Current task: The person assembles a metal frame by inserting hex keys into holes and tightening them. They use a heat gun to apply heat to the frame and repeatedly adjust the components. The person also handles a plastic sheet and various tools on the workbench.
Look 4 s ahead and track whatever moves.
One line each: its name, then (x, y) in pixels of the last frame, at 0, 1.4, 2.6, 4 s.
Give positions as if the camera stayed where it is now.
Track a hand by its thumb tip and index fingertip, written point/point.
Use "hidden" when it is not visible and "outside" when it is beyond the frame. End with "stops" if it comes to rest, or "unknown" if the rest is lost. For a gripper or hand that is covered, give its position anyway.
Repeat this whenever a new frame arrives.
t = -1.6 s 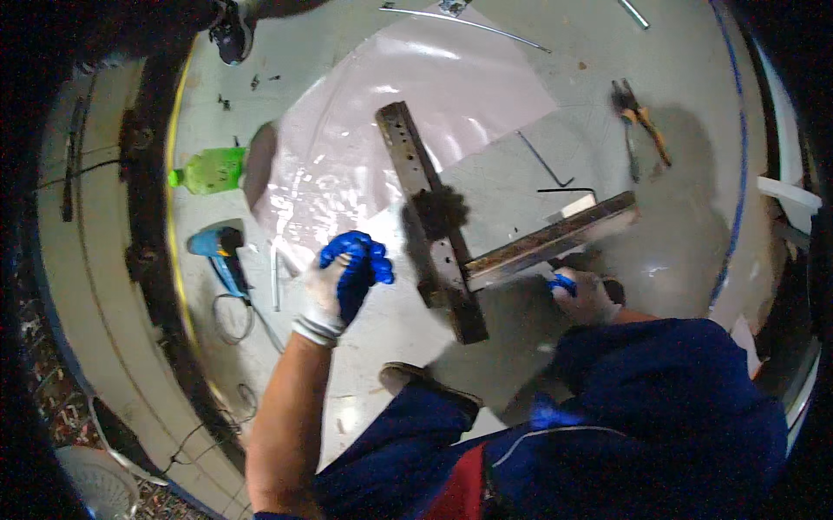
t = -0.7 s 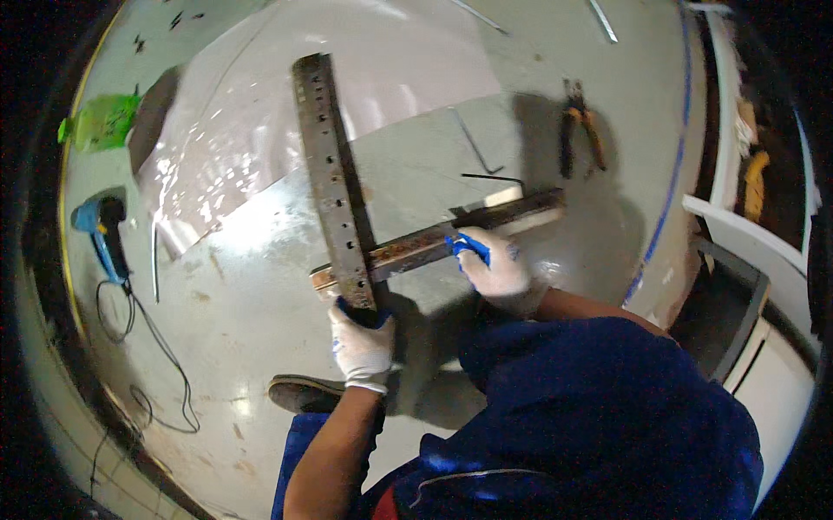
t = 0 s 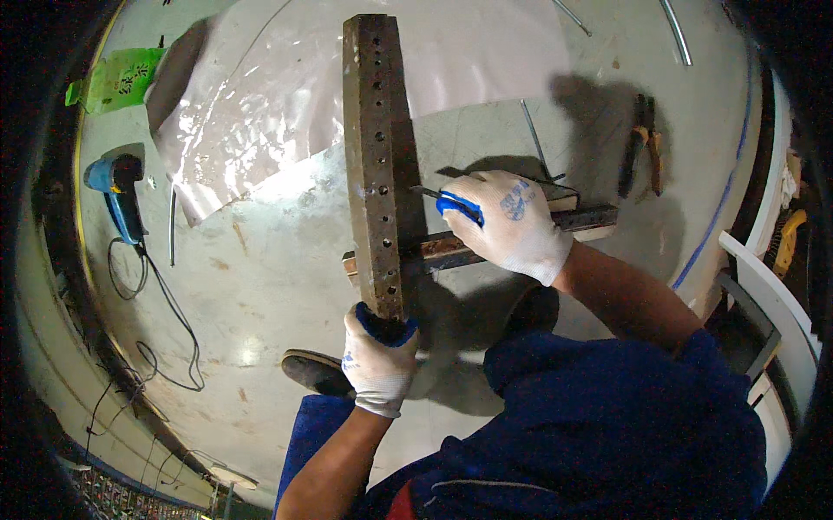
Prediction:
long rusty perforated metal bar: (376, 175) (350, 251) (338, 258) (337, 238)
black hex key: (557, 186) hidden (492, 200) (348, 213)
small blade with taped handle: (429, 192) (548, 212) stops
left hand: (411, 328)/(364, 306) (370, 370)/(391, 337) (337, 381)/(356, 354) (342, 378)/(355, 358)
right hand: (448, 214)/(448, 192) (570, 185)/(576, 169) (512, 183)/(510, 174) (384, 223)/(379, 202)

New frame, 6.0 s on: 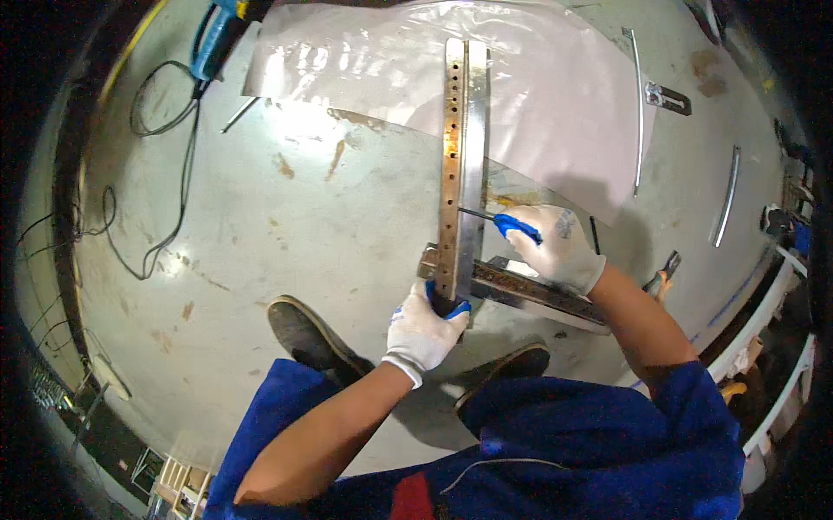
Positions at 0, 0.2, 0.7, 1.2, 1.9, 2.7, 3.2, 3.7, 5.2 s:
long rusty perforated metal bar: (462, 175) (463, 176) (472, 174) (474, 171) (476, 164) (462, 181) (464, 173) (468, 170) (461, 188)
black hex key: (483, 214) (484, 214) (465, 205) hidden hidden (428, 166) (507, 175) (520, 185) (563, 245)
left hand: (464, 310)/(432, 289) (476, 304)/(436, 287) (481, 299)/(445, 283) (483, 297)/(448, 280) (488, 293)/(454, 276) (482, 225)/(440, 206) (479, 237)/(447, 204) (496, 211)/(464, 180) (460, 172)/(456, 166)
right hand: (511, 235)/(503, 214) (509, 234)/(506, 223) (495, 230)/(502, 226) (479, 216)/(488, 209) (472, 206)/(489, 200) (443, 179)/(475, 197) (536, 189)/(540, 201) (542, 203)/(558, 212) (591, 277)/(596, 274)

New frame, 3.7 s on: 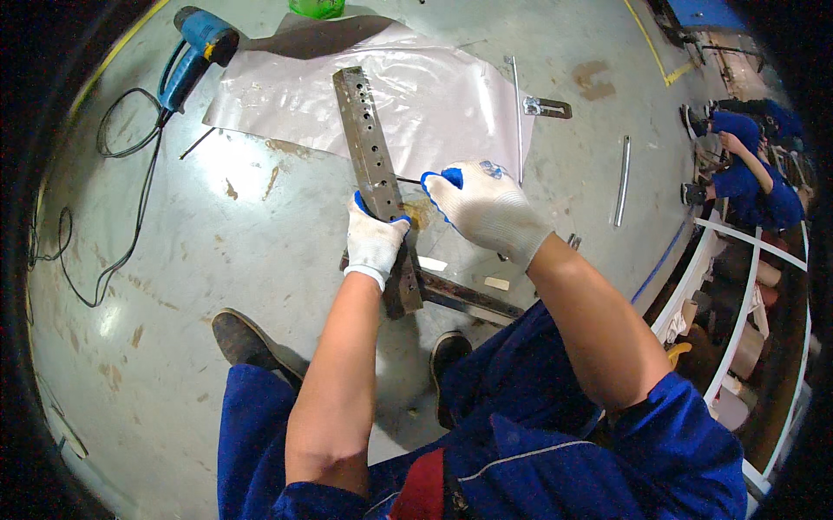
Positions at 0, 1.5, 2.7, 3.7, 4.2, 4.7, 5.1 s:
long rusty perforated metal bar: (377, 186) (373, 200) (379, 179) (371, 156) (372, 182) (366, 171) (386, 163)
black hex key: (413, 181) (449, 219) hidden hidden (421, 228) (408, 227) (424, 220)
left hand: (403, 217)/(375, 195) (370, 186)/(368, 183) (328, 182)/(336, 185) (468, 158)/(479, 166) (341, 209)/(346, 204) (355, 216)/(357, 207) (377, 228)/(381, 210)
right hand: (429, 190)/(445, 199) (473, 234)/(484, 242) (412, 238)/(412, 255) (389, 253)/(395, 268) (379, 266)/(408, 257) (364, 271)/(398, 251) (386, 260)/(407, 251)

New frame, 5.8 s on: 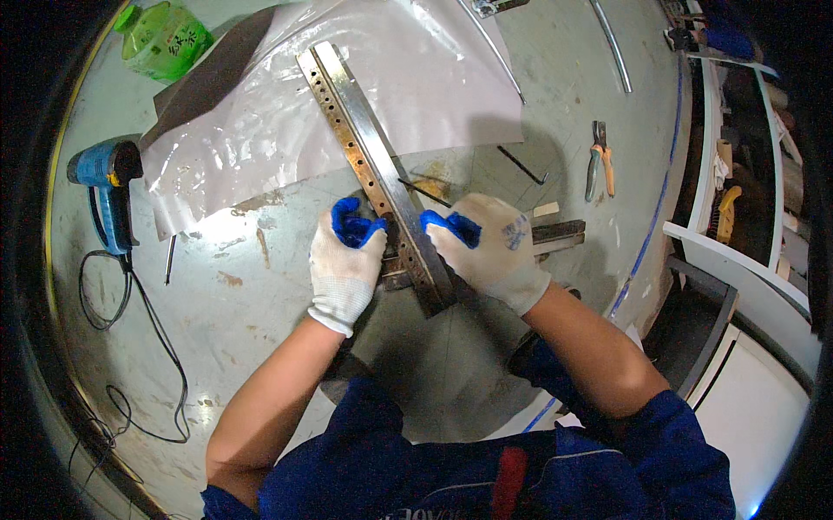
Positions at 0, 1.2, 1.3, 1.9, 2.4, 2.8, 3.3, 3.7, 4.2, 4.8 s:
black hex key: (428, 194) (387, 182) (383, 182) (386, 180) (393, 178) (399, 177) (386, 186) (384, 184) (391, 180) (399, 175)
left hand: (379, 230)/(357, 204) (399, 245)/(380, 204) (399, 245)/(379, 204) (409, 242)/(394, 208) (416, 238)/(394, 212) (407, 233)/(400, 207) (405, 238)/(399, 216) (405, 237)/(398, 222) (404, 280)/(397, 255) (363, 253)/(342, 217)
right hand: (429, 234)/(454, 226) (400, 194)/(408, 191) (399, 188)/(407, 184) (393, 183)/(404, 178) (381, 187)/(383, 178) (409, 180)/(422, 163) (399, 198)/(407, 192) (394, 195)/(403, 189) (389, 181)/(393, 176) (403, 183)/(418, 173)

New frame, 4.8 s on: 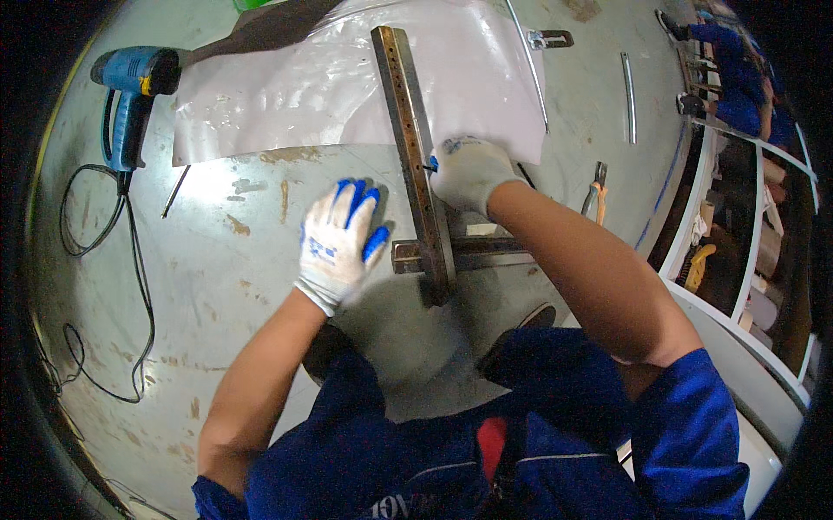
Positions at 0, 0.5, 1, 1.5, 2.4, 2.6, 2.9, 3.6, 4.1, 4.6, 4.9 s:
long rusty perforated metal bar: (415, 162) (409, 150) (393, 141) (388, 139) (392, 141) (391, 142) (388, 148) (389, 155) (393, 162) stops
left hand: (380, 231)/(372, 191) (368, 152)/(379, 107) (354, 160)/(363, 108) (352, 160)/(365, 102) (359, 157)/(363, 108) (358, 158)/(363, 109) (338, 161)/(341, 108) (350, 166)/(354, 114) (349, 158)/(353, 105) (308, 170)/(323, 108) (286, 224)/(262, 179)
right hand: (432, 174)/(445, 170) (429, 202)/(440, 203) (409, 203)/(421, 207) (397, 206)/(401, 204) (414, 197)/(423, 196) (412, 190)/(416, 188) (382, 171)/(382, 179) (356, 178)/(355, 182) (551, 151)/(593, 143) (620, 110)/(650, 120) (534, 97)/(555, 97)

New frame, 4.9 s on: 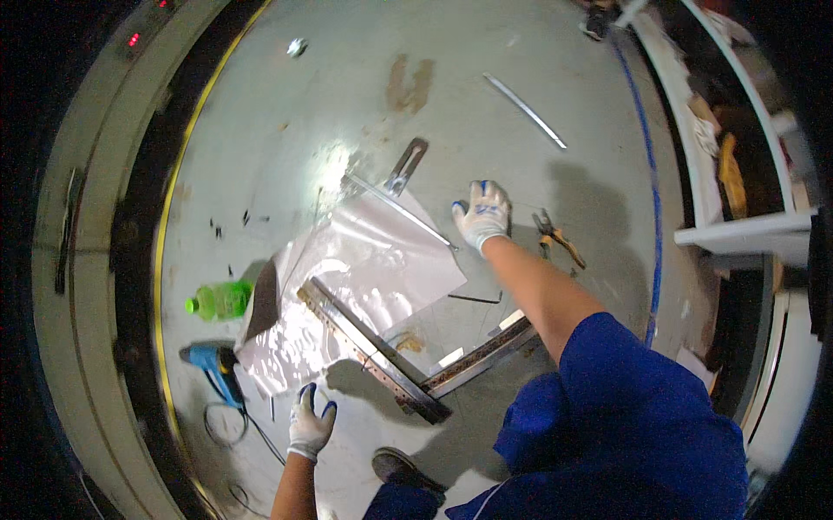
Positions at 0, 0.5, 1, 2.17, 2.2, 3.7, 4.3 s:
left hand: (332, 406)/(312, 387) (371, 371)/(387, 372) (372, 357)/(388, 367) (390, 373)/(380, 370) (388, 373)/(379, 371) (380, 381)/(375, 383) (383, 371)/(377, 374)
right hand: (456, 206)/(476, 183) (469, 185)/(492, 164) stops

